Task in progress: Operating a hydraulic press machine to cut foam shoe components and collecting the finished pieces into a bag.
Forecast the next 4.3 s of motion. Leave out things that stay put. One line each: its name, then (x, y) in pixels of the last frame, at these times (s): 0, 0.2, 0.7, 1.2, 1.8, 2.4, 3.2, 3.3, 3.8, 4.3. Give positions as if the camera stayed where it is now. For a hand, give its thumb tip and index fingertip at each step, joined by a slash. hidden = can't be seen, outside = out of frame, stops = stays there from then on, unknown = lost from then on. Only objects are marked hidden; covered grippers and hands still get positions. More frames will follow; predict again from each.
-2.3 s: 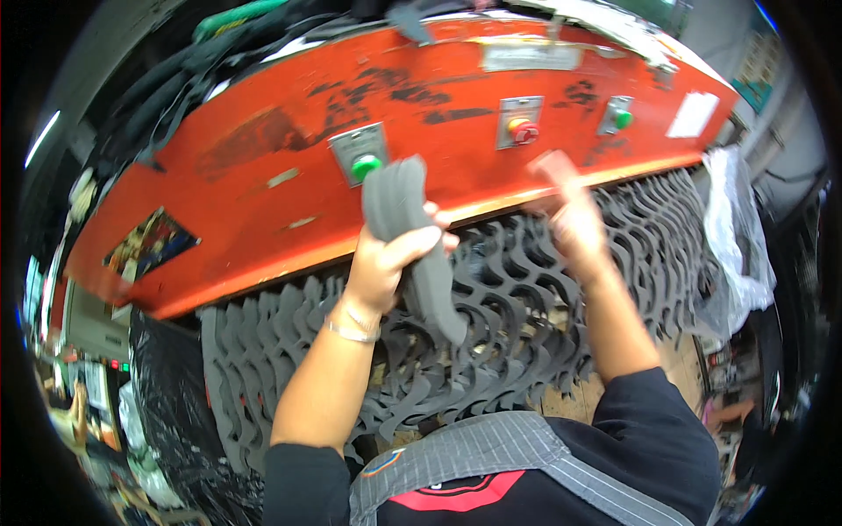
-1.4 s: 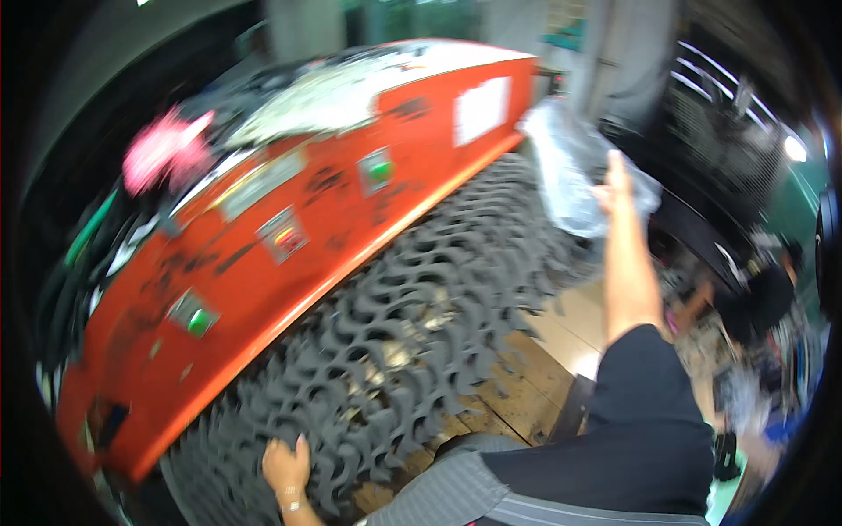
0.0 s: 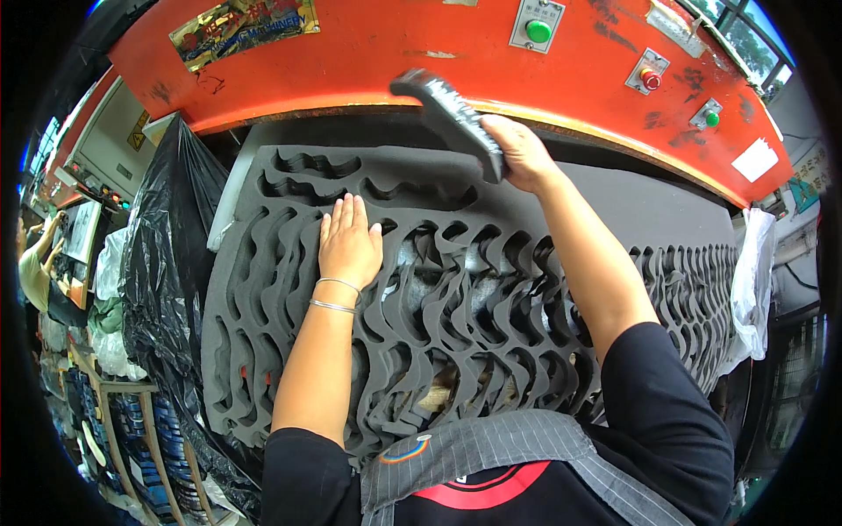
curved metal cutting die: (450, 118) (430, 176) (450, 184) (433, 160) (481, 146) hidden hidden hidden hidden (468, 107)
large perforated gray foam sheet: (454, 289) (454, 289) (454, 289) (454, 289) (454, 289) (454, 289) (566, 245) (584, 244) (581, 235) (554, 183)
curved gray foam pieces: hidden hidden (291, 207) (366, 200) (460, 128) (558, 156) (732, 294) (748, 302) hidden hidden
left hand: (378, 227)/(355, 197) (403, 220)/(396, 194) (321, 233)/(308, 221) (377, 186)/(379, 179) (485, 117)/(471, 106) (585, 174)/(578, 158) (486, 287)/(462, 282) (474, 284)/(450, 282) (490, 286)/(466, 286) (490, 287)/(459, 298)
right hand: (481, 124)/(466, 126) (471, 242)/(461, 191) (485, 246)/(483, 223) (459, 187)/(452, 145) (689, 116)/(700, 113) (664, 152)/(677, 106) (731, 336)/(731, 334) (743, 339)/(742, 337) (765, 246)/(767, 246) (477, 150)/(468, 136)

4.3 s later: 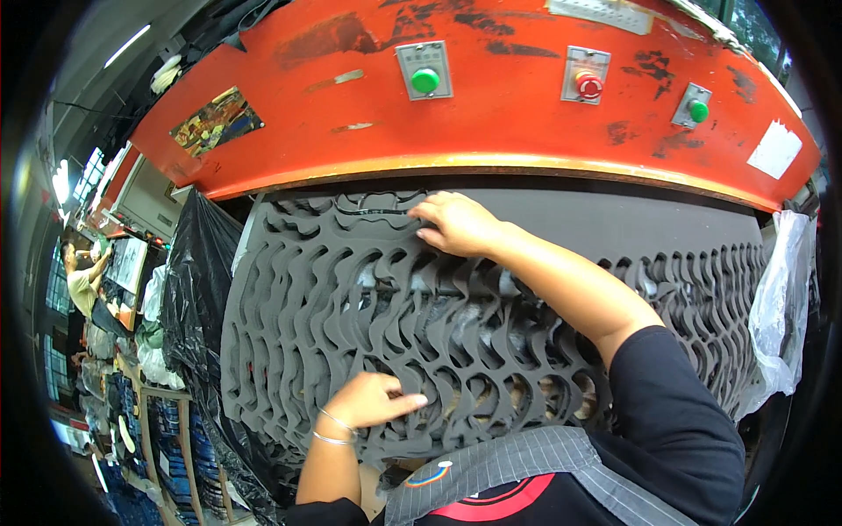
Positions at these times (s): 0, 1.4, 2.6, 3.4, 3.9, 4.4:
curved metal cutting die: (379, 209) (536, 268) (615, 341) (639, 351) stops
large perforated gray foam sheet: (454, 309) (454, 309) (454, 309) (454, 309) (566, 320) (560, 316)
curved gray foam pieces: hidden hidden (421, 228) (478, 318) (502, 275) (495, 278)
left hand: (419, 394)/(392, 397) (418, 275)/(412, 234) (435, 266)/(434, 212) (490, 277)/(488, 280) (513, 250)/(494, 239) (512, 248)/(492, 236)
right hand: (426, 234)/(418, 215) (567, 296)/(562, 253) (609, 377)/(611, 333) (630, 302)/(627, 294) (608, 245)/(608, 246) (618, 227)/(607, 233)

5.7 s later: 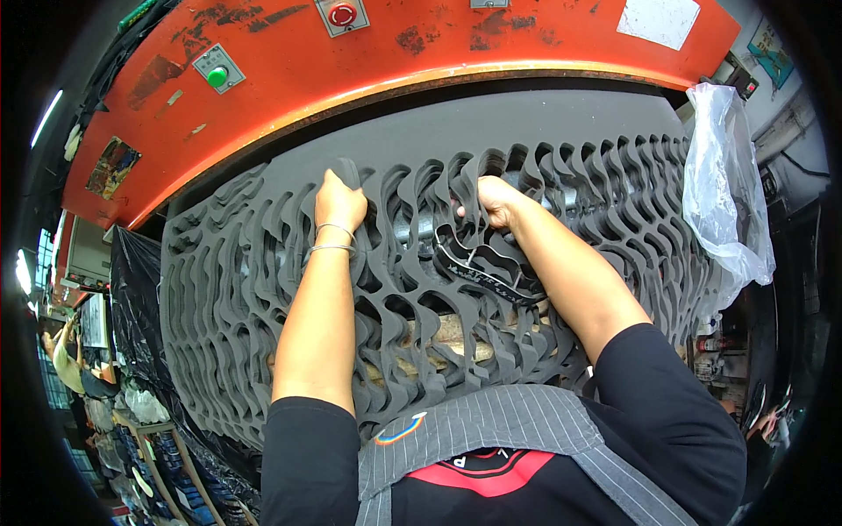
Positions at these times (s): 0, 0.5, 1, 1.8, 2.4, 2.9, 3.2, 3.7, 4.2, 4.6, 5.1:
curved metal cutting die: (487, 268) (470, 272) (324, 206) (297, 179) (289, 143) hidden hidden hidden hidden (312, 114) (314, 81)
large perforated gray foam sheet: (414, 256) (404, 256) (384, 259) (384, 259) (384, 259) (384, 259) (384, 259) (470, 198) (384, 219) (365, 202) (365, 202)
curved gray foam pieces: (355, 217) (355, 238) (302, 256) (309, 258) (231, 128) (290, 139) (342, 163) hidden hidden hidden hidden
left hand: (361, 188)/(337, 174) (358, 211)/(341, 198) (287, 235)/(273, 213) (300, 248)/(301, 225) (249, 113)/(244, 120) (279, 109)/(282, 117) (308, 165)/(334, 174) (350, 269)/(334, 269) (370, 248)/(349, 253) (323, 230)/(327, 230) (305, 158)/(288, 149)
right hand: (457, 191)/(453, 196) (498, 302)/(499, 242) (414, 223)/(396, 167) (368, 187)/(377, 141) outside (455, 47)/(471, 31) (385, 207)/(389, 199) (750, 168)/(748, 176) (363, 129)/(363, 109) (357, 126)/(353, 106) (340, 87)/(345, 82)

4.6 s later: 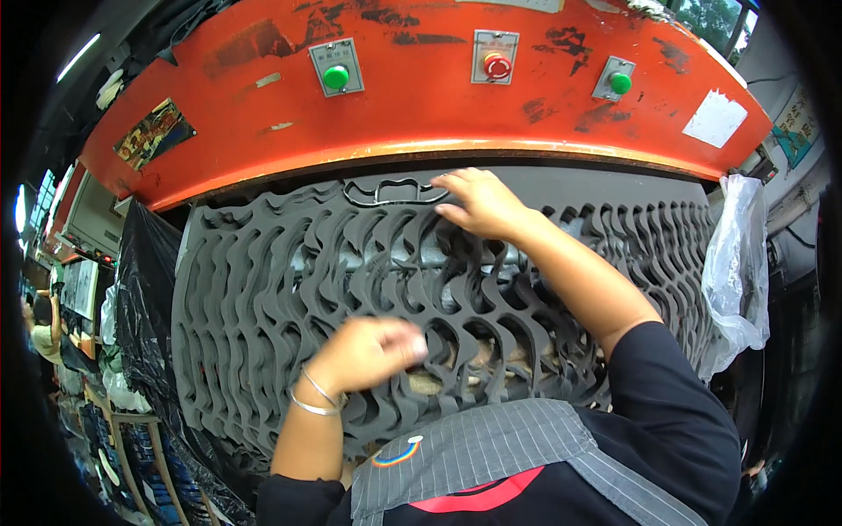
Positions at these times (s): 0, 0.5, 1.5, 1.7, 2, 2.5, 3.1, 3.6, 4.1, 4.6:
curved metal cutting die: (397, 193) (398, 145) (390, 166) (403, 161) (389, 154) (389, 154) hidden hidden hidden (384, 158)
large perforated gray foam sheet: (428, 283) (428, 283) (428, 283) (428, 283) (428, 283) (428, 283) (428, 283) (542, 257) (456, 257) (477, 235)
curved gray foam pieces: hidden hidden (336, 213) (344, 212) (322, 198) (355, 74) (579, 182) hidden hidden hidden
left hand: (416, 342)/(410, 333) (364, 223)/(340, 204) (349, 188)/(352, 181) (352, 187)/(355, 181) (335, 175)/(330, 169) (368, 69)/(349, 62) (480, 217)/(495, 252) (514, 330)/(480, 324) (522, 326)/(486, 325) (368, 174)/(349, 157)
right hand: (442, 212)/(437, 185) (421, 153)/(421, 144) (432, 181)/(430, 144) (441, 179)/(451, 145) (448, 166)/(461, 142) (601, 46)/(634, 44) (583, 248)/(574, 246) (781, 239)/(789, 250) (530, 124)/(525, 93) (406, 170)/(395, 147)

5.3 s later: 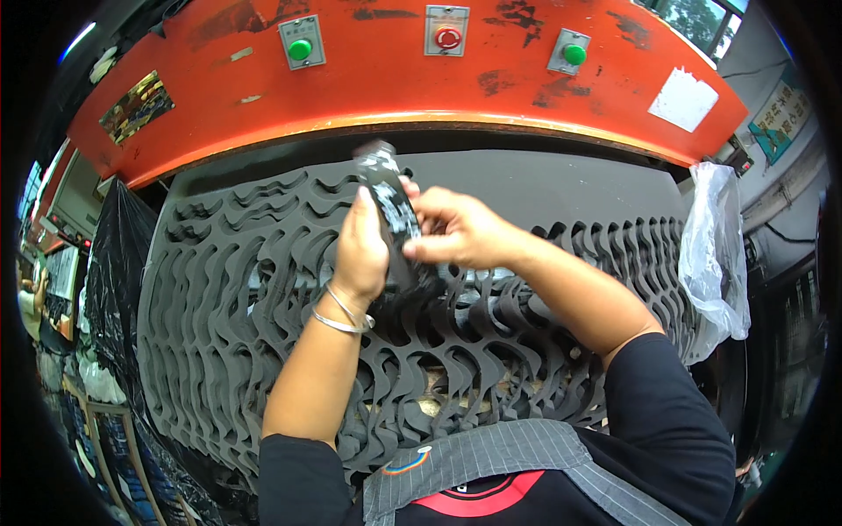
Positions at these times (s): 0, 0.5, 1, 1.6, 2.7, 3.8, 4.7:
curved metal cutting die: (389, 204) (462, 194) (474, 196) (475, 186) hidden (490, 142) (455, 137)
large perforated gray foam sheet: (421, 302) (421, 302) (421, 302) (421, 302) (524, 272) (459, 249) (459, 249)
curved gray foam pieces: hidden (348, 244) (398, 234) (338, 185) (763, 239) hidden hidden
left hand: (364, 189)/(394, 188) (379, 229)/(366, 221) (415, 242)/(400, 206) (354, 161)/(344, 162) (422, 313)/(400, 317) (473, 271)/(441, 289) (479, 135)/(464, 134)
right hand: (412, 255)/(402, 222) (490, 222)/(483, 211) (513, 215)/(515, 180) (553, 152)/(558, 135) (760, 276)/(756, 273) (520, 167)/(512, 139) (501, 197)/(485, 172)

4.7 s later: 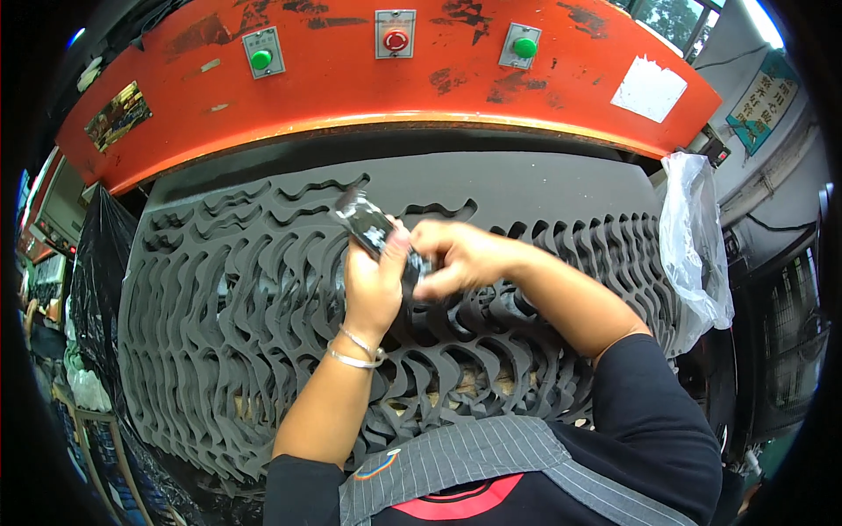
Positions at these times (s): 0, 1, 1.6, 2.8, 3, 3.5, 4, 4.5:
curved metal cutting die: (382, 237) (434, 177) (419, 175) hidden hidden hidden (428, 143) (440, 96)
large perforated gray foam sheet: (408, 302) (408, 302) (408, 302) (473, 251) (498, 244) (422, 251) (405, 232) (405, 232)
curved gray foam pieces: hidden (364, 220) (296, 186) (681, 213) (727, 274) hidden hidden hidden
left hand: (405, 235)/(393, 219) (382, 208)/(378, 206) (308, 149)/(300, 153) (397, 333)/(371, 331) (405, 325)/(380, 321) (417, 312)/(392, 308) (396, 200)/(387, 190) (378, 166)/(368, 141)
right hand: (432, 286)/(418, 255) (466, 192)/(477, 148) (489, 167)/(505, 139) (690, 259)/(685, 256) (719, 289)/(713, 290) (570, 179)/(568, 157) (440, 161)/(441, 127) (447, 133)/(459, 102)

